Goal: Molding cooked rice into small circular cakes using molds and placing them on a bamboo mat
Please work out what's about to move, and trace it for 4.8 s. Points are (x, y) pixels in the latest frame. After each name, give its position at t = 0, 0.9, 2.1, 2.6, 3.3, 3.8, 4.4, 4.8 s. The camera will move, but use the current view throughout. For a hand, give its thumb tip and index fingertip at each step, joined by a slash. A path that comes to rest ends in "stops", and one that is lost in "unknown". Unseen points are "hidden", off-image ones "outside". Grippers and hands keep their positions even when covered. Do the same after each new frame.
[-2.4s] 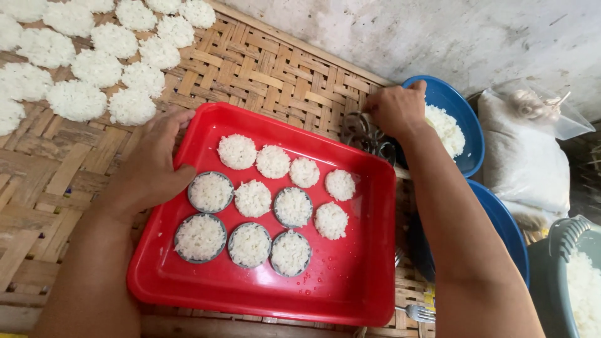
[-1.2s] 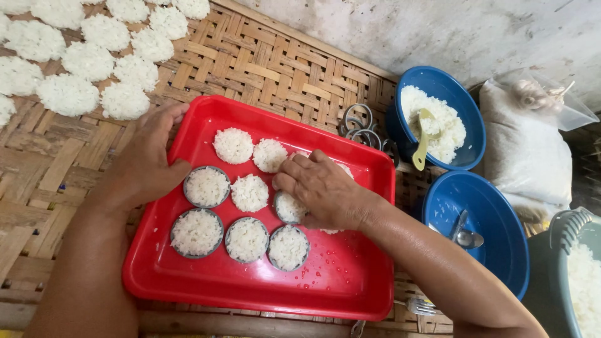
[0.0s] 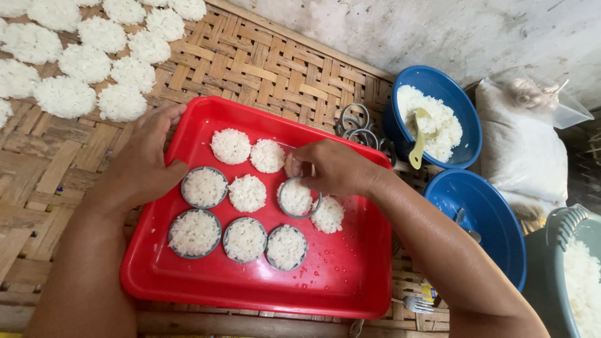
gray ring mold: (300, 198) (357, 117) hidden hidden hidden hidden hidden hidden
gray ring mold: (286, 248) (286, 248) (286, 248) (285, 249) (288, 254) (354, 135) hidden hidden
right hand: (306, 185)/(304, 181) (377, 109)/(361, 110) (309, 224)/(287, 186) (301, 268)/(271, 219) (296, 263)/(287, 230) (361, 118)/(363, 113) (340, 105)/(330, 107) (257, 256)/(229, 213)

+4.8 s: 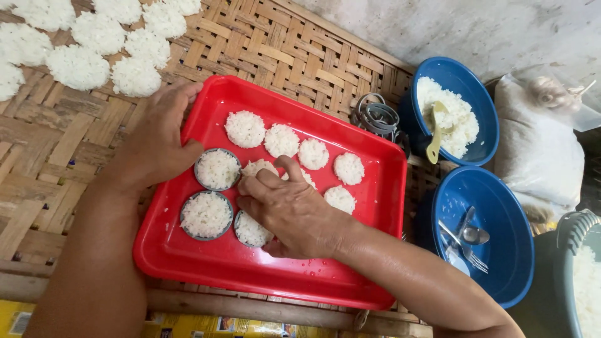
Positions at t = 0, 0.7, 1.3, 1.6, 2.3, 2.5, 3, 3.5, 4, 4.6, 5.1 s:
gray ring mold: (254, 227) (259, 237) (387, 113) hidden hidden hidden hidden hidden hidden hidden hidden
gray ring mold: (218, 169) (218, 169) (218, 169) (218, 169) (214, 175) (217, 174) (221, 175) (240, 169) (402, 129) (398, 148) (398, 148)
left hand: (195, 147)/(199, 86) (192, 147)/(198, 86) (190, 149)/(196, 87) (190, 147)/(197, 86) (189, 135)/(196, 91) (189, 133)/(194, 92) (193, 137)/(196, 93) (190, 136)/(194, 94) (191, 138)/(194, 93) (198, 134)/(196, 96) (191, 138)/(196, 92)
right hand: (270, 243)/(244, 198) (255, 225)/(257, 222) (401, 98)/(398, 102) (385, 99)/(369, 91) (233, 190)/(206, 147) (239, 191)/(209, 144) (223, 169)/(219, 146) (238, 150)/(239, 146) (409, 106)/(406, 108) (269, 176)/(270, 164) (217, 243)/(204, 196)

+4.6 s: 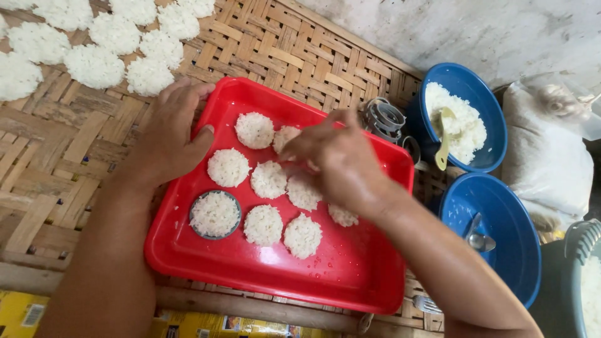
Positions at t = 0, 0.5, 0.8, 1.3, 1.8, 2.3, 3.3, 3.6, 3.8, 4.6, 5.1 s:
gray ring mold: (215, 215) (212, 218) (212, 218) (216, 217) (213, 224) (379, 133) (404, 135) hidden hidden hidden hidden
round white rice cake: (254, 131) (254, 131) (254, 131) (254, 131) (254, 131) (254, 131) (254, 131) (254, 131) (254, 131) (243, 139) (246, 66)
left hand: (212, 132)/(211, 95) (205, 135)/(211, 90) (207, 138)/(212, 92) (206, 137)/(212, 92) (205, 137)/(212, 92) (201, 137)/(209, 89) (198, 144)/(208, 89) (198, 141)/(206, 91) (199, 141)/(207, 92) (205, 139)/(199, 92) (167, 208)/(145, 155)
right hand: (281, 173)/(283, 162) (228, 238)/(216, 192) (234, 233)/(207, 188) (223, 231)/(215, 186) (206, 217)/(215, 195) (389, 114)/(389, 105) (415, 140)/(410, 146) (381, 129)/(370, 120) (306, 138)/(288, 128) (251, 154)/(243, 132) (249, 47)/(240, 41)

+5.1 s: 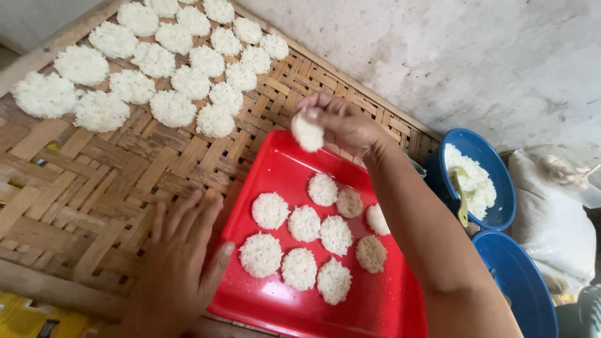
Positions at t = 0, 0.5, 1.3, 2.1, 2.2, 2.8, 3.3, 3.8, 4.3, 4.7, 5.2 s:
round white rice cake: (307, 131) (310, 54) (299, 65) stops
round white rice cake: (269, 210) (269, 210) (269, 210) (269, 210) (265, 222) (293, 154) (297, 71) (284, 66) (282, 80) stops
left hand: (230, 246)/(217, 197) (225, 277)/(228, 230) (235, 280)/(224, 234) (210, 293)/(220, 234) (210, 293)/(219, 235) (211, 291)/(219, 231) (219, 287)/(224, 228) (219, 283)/(224, 228) (219, 284)/(224, 227) (210, 288)/(222, 227) (214, 290)/(225, 233)
right hand: (310, 115)/(300, 108) (327, 45)/(320, 40) (328, 61)/(321, 39) (275, 234)/(261, 200) (276, 234)/(264, 206) (298, 166)/(283, 133) (308, 76)/(311, 61) (294, 73)/(298, 63) (303, 88)/(301, 78) (340, 176)/(325, 173) (333, 197)/(311, 178)

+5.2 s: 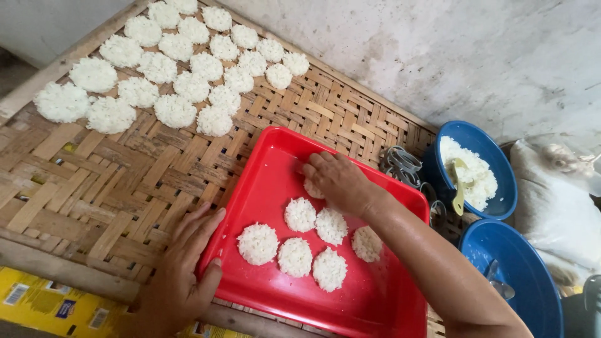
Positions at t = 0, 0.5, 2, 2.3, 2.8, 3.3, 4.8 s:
round white rice cake: (316, 186) (320, 184) (266, 93) stops
round white rice cake: (343, 192) (343, 192) (343, 192) (343, 192) (346, 211) (351, 213) (257, 114)
right hand: (329, 182)/(307, 164) (325, 193)/(321, 176) (290, 92)/(279, 82) (316, 121)/(312, 119) (355, 238)/(338, 197) (361, 221)/(353, 218) (280, 113)/(275, 108)

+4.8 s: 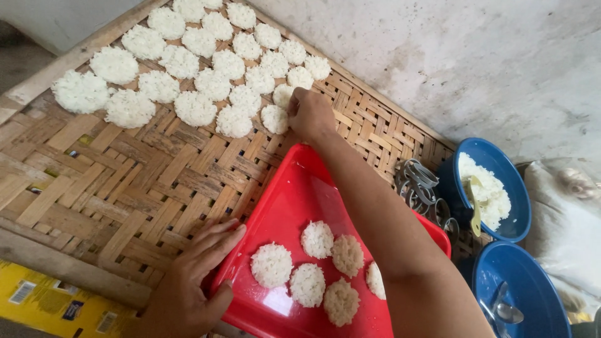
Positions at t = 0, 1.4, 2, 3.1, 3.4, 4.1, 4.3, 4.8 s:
round white rice cake: (271, 265) (274, 251) (352, 74) (339, 82) stops
round white rice cake: (317, 239) (317, 239) (317, 239) (317, 239) (317, 239) (320, 251) (319, 247) (341, 109)
left hand: (224, 289)/(244, 230) (225, 286)/(242, 230) (240, 266)/(248, 232) (225, 291)/(239, 233) stops
right hand: (298, 119)/(294, 114) (280, 279)/(259, 250) (365, 63)/(356, 60) (369, 99)/(361, 95) (337, 259)/(302, 212) (328, 254)/(310, 242) (330, 253)/(313, 243) (352, 102)/(344, 91)

